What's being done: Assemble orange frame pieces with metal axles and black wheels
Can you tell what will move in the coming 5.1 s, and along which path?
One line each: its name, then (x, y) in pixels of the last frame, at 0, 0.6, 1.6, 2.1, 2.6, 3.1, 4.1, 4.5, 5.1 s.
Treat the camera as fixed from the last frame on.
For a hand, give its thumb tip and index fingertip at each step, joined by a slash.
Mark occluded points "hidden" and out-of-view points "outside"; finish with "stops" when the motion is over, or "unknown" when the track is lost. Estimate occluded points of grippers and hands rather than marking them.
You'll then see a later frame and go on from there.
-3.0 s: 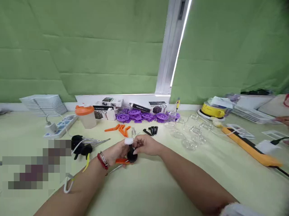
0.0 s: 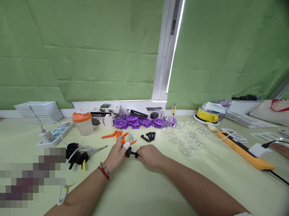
black wheel assembly with orange lever and axle: (129, 152) (112, 161) (105, 155) (106, 158) (112, 156) (99, 155) stops
black wheel with metal axle: hidden hidden hidden hidden (112, 143) (118, 142) (108, 138) (113, 138) (123, 143)
angled orange frame piece: hidden hidden hidden hidden hidden (124, 136) (122, 138) (139, 125) (145, 135)
left hand: (129, 143)/(126, 137) (98, 134)/(95, 130) (96, 148)/(99, 148) (103, 138)/(107, 132) (114, 140)/(117, 136) (118, 137)/(118, 132) (115, 135)/(109, 133) (120, 138)/(116, 133) (128, 146)/(128, 138)
right hand: (139, 157)/(141, 159) (127, 163)/(129, 163) (116, 158)/(120, 159) (108, 160)/(111, 159) (114, 159)/(112, 154) (116, 148)/(115, 145) (127, 142)/(127, 144) (144, 132)/(145, 134) (151, 143)/(151, 145)

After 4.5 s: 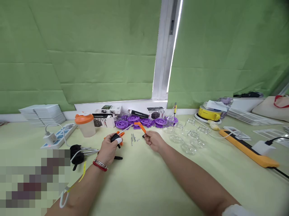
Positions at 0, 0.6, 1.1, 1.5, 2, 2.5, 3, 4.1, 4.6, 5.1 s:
black wheel with metal axle: (115, 139) (125, 144) (128, 146) (123, 145) (128, 147) (131, 148) (131, 147) (132, 147) (120, 139) (120, 139)
angled orange frame piece: (140, 125) (147, 135) (144, 138) (141, 139) (138, 143) (137, 144) (137, 144) (137, 144) (124, 134) (124, 134)
left hand: (122, 138)/(118, 134) (130, 146)/(130, 138) (132, 148)/(132, 141) (127, 147)/(127, 140) (134, 149)/(134, 141) (137, 151)/(136, 140) (137, 150)/(137, 140) (137, 149)/(137, 141) (125, 137)/(123, 133) (124, 137)/(122, 133)
right hand: (146, 132)/(147, 134) (153, 143)/(153, 145) (151, 145)/(152, 147) (147, 146)/(149, 148) (146, 150)/(147, 151) (145, 151)/(146, 153) (145, 152)/(146, 154) (143, 152)/(141, 153) (142, 151)/(140, 148) (131, 146)/(133, 145)

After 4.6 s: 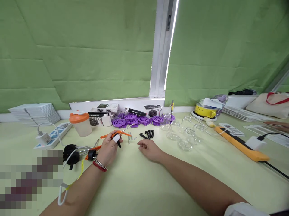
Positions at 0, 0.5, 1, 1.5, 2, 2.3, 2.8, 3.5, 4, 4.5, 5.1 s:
black wheel with metal axle: (116, 138) (116, 138) (116, 138) (117, 139) (130, 145) (131, 146) (134, 148) (133, 148) (131, 149) stops
angled orange frame piece: (121, 132) (120, 133) (120, 132) (121, 133) (135, 142) (136, 142) (134, 144) (134, 145) (130, 145) (131, 144) (133, 143)
short metal pin: hidden hidden (130, 141) (132, 149) (139, 137) (136, 135) (133, 140) (132, 140) hidden hidden hidden
left hand: (121, 135)/(120, 131) (120, 136)/(119, 131) (120, 135)/(118, 131) (122, 136)/(120, 133) (135, 146)/(135, 139) (137, 147)/(137, 139) (140, 150)/(140, 140) (139, 150)/(139, 143) (139, 151)/(140, 143) (137, 152)/(137, 143) (132, 149)/(132, 148)
right hand: (139, 149)/(137, 146) (128, 144)/(130, 143) (134, 144)/(133, 145) (139, 154)/(138, 153) (145, 135)/(143, 136) (138, 130)/(138, 128) (133, 135)/(133, 136) (134, 135)/(134, 137) (131, 142)/(128, 144) (129, 147)/(127, 150) (148, 126)/(145, 129)

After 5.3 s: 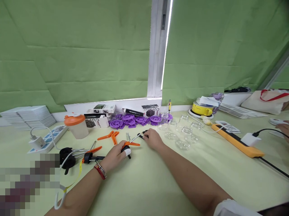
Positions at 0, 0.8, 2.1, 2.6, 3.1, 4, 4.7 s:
black wheel with metal axle: (126, 149) (124, 148) (118, 142) (118, 142) (119, 142) (119, 144) (117, 140)
angled orange frame piece: (131, 143) (128, 142) (121, 135) stops
black plastic connector rod: (142, 137) (140, 142) (132, 147) (131, 147) (131, 146) (130, 148) (125, 150)
left hand: (129, 150)/(128, 150) (128, 147)/(127, 148) (122, 138)/(122, 141) (125, 145)/(122, 142) (126, 147)/(123, 143) (126, 148)/(122, 144) (116, 139)/(117, 134)
right hand: (144, 136)/(144, 137) (141, 144)/(141, 145) (135, 146)/(133, 152) (134, 147)/(130, 148) (135, 148)/(132, 151) (134, 150)/(132, 154) (127, 152)/(128, 159)

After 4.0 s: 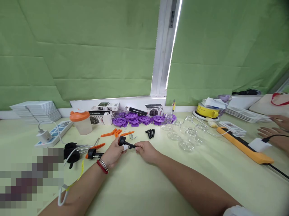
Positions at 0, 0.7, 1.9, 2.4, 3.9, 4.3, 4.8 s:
black wheel with metal axle: (122, 141) (120, 138) (125, 136) (126, 136) (127, 139) (129, 142) (131, 155)
angled orange frame piece: (126, 134) (124, 133) (126, 144) (126, 143) hidden hidden hidden
black plastic connector rod: (132, 146) (128, 147) (133, 153) (133, 151) (132, 155) (132, 156) hidden
left hand: (129, 146)/(125, 142) (119, 136)/(120, 131) (137, 158)/(124, 128) (137, 156)/(128, 129) (134, 159)/(130, 134) (134, 161)/(132, 136) (134, 163)/(136, 146)
right hand: (136, 148)/(134, 152) (130, 150)/(130, 157) (130, 146)/(129, 153) (131, 145)/(129, 152) (132, 155)/(129, 157) (132, 156)/(130, 159) (139, 147)/(137, 142)

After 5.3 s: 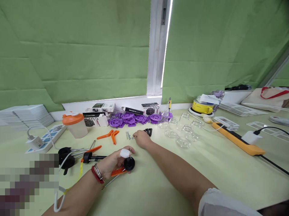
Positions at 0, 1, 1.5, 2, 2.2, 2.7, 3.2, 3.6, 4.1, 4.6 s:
tiny metal fastener: (134, 137) (131, 149) (131, 153) hidden hidden hidden hidden hidden hidden hidden
left hand: (131, 154)/(135, 152) (130, 150)/(137, 150) (131, 151)/(132, 157) (132, 152)/(134, 157) (132, 152)/(135, 157) (131, 153)/(135, 157) (132, 153)/(135, 157) (132, 153)/(135, 158) (131, 152)/(133, 156) (130, 151)/(132, 157)
right hand: (136, 138)/(134, 139) (135, 150)/(133, 149) (130, 159)/(128, 156) (131, 161)/(130, 157) (131, 162)/(131, 156) (131, 163)/(129, 157) (130, 165)/(131, 157) (131, 166)/(131, 158) (130, 163)/(132, 156) (130, 162)/(131, 156)

